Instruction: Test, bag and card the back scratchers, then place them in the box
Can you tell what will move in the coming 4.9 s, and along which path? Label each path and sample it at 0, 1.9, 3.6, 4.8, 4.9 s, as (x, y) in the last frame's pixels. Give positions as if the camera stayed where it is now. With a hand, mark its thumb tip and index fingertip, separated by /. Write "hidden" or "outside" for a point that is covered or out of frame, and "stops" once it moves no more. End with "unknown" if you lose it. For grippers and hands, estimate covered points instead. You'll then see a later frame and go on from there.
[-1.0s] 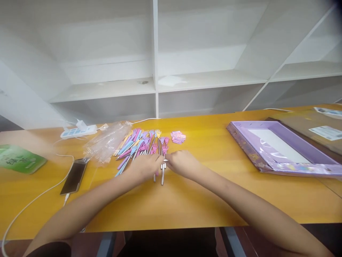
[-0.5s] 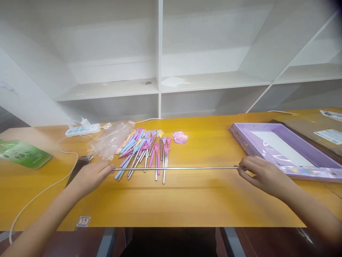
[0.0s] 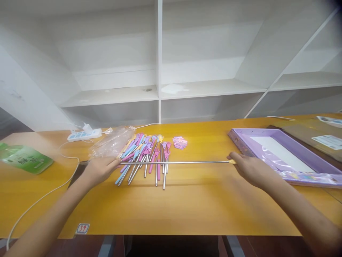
right hand: (237, 162)/(228, 160) (200, 158)/(197, 161) (240, 157)/(240, 159) (181, 164)/(181, 159) (181, 161)/(180, 158)

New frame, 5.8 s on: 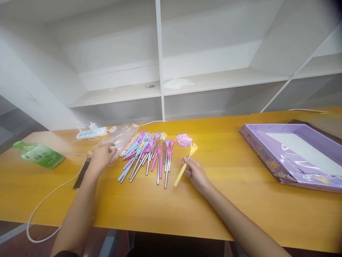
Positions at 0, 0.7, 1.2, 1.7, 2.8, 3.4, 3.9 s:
yellow telescopic back scratcher: (185, 165) (188, 165) (190, 160) (188, 161) (175, 170) stops
clear plastic bag: hidden (142, 145) (170, 150) (164, 153) (159, 148) (161, 148) (163, 150)
left hand: (116, 148)/(115, 147) (147, 167)/(150, 149) (161, 176)/(166, 171) (169, 168)/(169, 158) (162, 156)/(163, 154) (163, 158)/(166, 156) (164, 160)/(165, 154)
right hand: (183, 157)/(183, 165) (186, 155)/(184, 164) (177, 161)/(181, 161) (182, 161)/(180, 159) (175, 174)/(170, 176) stops

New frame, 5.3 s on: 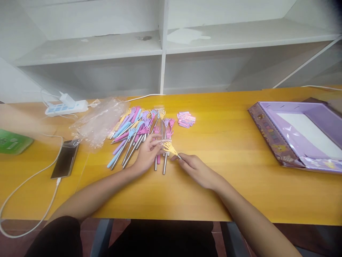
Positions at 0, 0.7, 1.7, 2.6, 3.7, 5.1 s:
yellow telescopic back scratcher: (178, 157) (175, 157) (173, 154) (177, 152) (171, 160) (156, 148)
clear plastic bag: (161, 131) hidden (163, 132) (161, 132) (155, 132) (150, 137)
right hand: (177, 159)/(170, 162) (175, 159)/(166, 162) (173, 157)/(168, 162) (176, 155)/(171, 158) (170, 162)/(167, 169) (171, 172)/(170, 168)

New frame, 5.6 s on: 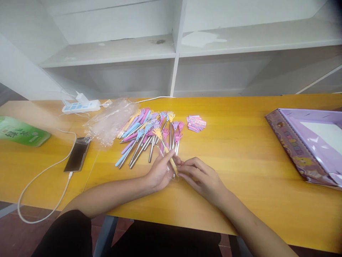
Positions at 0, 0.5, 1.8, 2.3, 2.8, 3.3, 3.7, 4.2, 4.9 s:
yellow telescopic back scratcher: (167, 152) (169, 151) (175, 147) (176, 143) (175, 142) (175, 143) (181, 148) (187, 146) (188, 142)
clear plastic bag: (164, 146) (168, 151) (173, 144) (174, 141) (172, 136) (174, 140) (179, 143) (188, 141) (189, 136)
left hand: (174, 148)/(176, 157) (178, 154)/(180, 164) (184, 158)/(188, 154) (181, 155)/(184, 155) (186, 170)/(186, 157) (184, 166)/(187, 154) (187, 171)/(187, 166) (187, 166)/(178, 163) (184, 161)/(179, 158)
right hand: (182, 174)/(177, 170) (184, 176)/(179, 175) (185, 166)/(185, 168) (185, 163)/(185, 166) (184, 161)/(187, 158) (190, 157)/(191, 167) (186, 158)/(189, 166) (188, 155)/(191, 163) (186, 162)/(187, 172)

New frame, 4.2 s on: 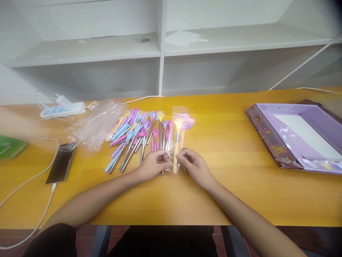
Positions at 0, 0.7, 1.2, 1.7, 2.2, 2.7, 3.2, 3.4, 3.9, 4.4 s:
yellow telescopic back scratcher: (177, 146) (177, 141) (179, 145) (180, 149) (181, 187) (176, 199) (175, 203) (174, 204) (171, 202) (170, 198)
clear plastic bag: (177, 141) (177, 135) (181, 138) (183, 142) (179, 181) (175, 193) (173, 197) (173, 199) (170, 194) (169, 190)
left hand: (177, 165)/(169, 163) (174, 161)/(169, 158) (173, 162)/(166, 163) (173, 167)/(166, 167) (178, 170)/(176, 165) (167, 152)/(165, 145) (160, 148)/(158, 148) (160, 149)/(160, 149) (165, 156)/(172, 148) (166, 158)/(168, 142)
right hand: (178, 154)/(181, 162) (176, 162)/(178, 171) (176, 165)/(173, 174) (176, 173)/(175, 181) (179, 156)/(176, 155) (169, 170)/(165, 163) (168, 167)/(168, 155) (169, 166)/(166, 161) (178, 152)/(175, 139) (188, 121)/(191, 121)

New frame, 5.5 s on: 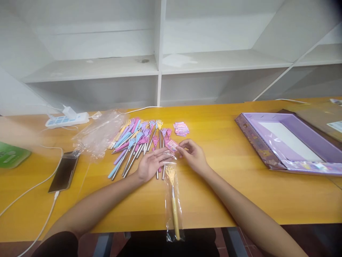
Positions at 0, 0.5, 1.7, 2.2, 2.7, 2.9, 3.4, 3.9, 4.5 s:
yellow telescopic back scratcher: (174, 200) (175, 199) (174, 199) (172, 198) (154, 195) (150, 194) (150, 197) (153, 197) (167, 200)
clear plastic bag: (173, 196) (174, 195) (173, 193) (171, 194) (155, 193) (151, 191) (150, 194) (153, 194) (166, 196)
small pink label card: (173, 146) (173, 149) (171, 156) (170, 158) (167, 159) (166, 159) (165, 164) (168, 163) (168, 160)
left hand: (156, 151)/(168, 148) (153, 148)/(169, 147) (158, 150)/(171, 146) (167, 157)/(166, 149) (166, 156)/(165, 151) (166, 156)/(166, 152) (163, 159)/(167, 163) (169, 160)/(165, 157) (169, 157)/(163, 158)
right hand: (177, 147)/(180, 147) (178, 150)/(175, 146) (175, 154)/(174, 145) (175, 154)/(172, 154) (174, 160)/(170, 162) (174, 163)/(169, 165) (172, 165)/(167, 168) (174, 161)/(178, 164) (170, 159)/(173, 167)

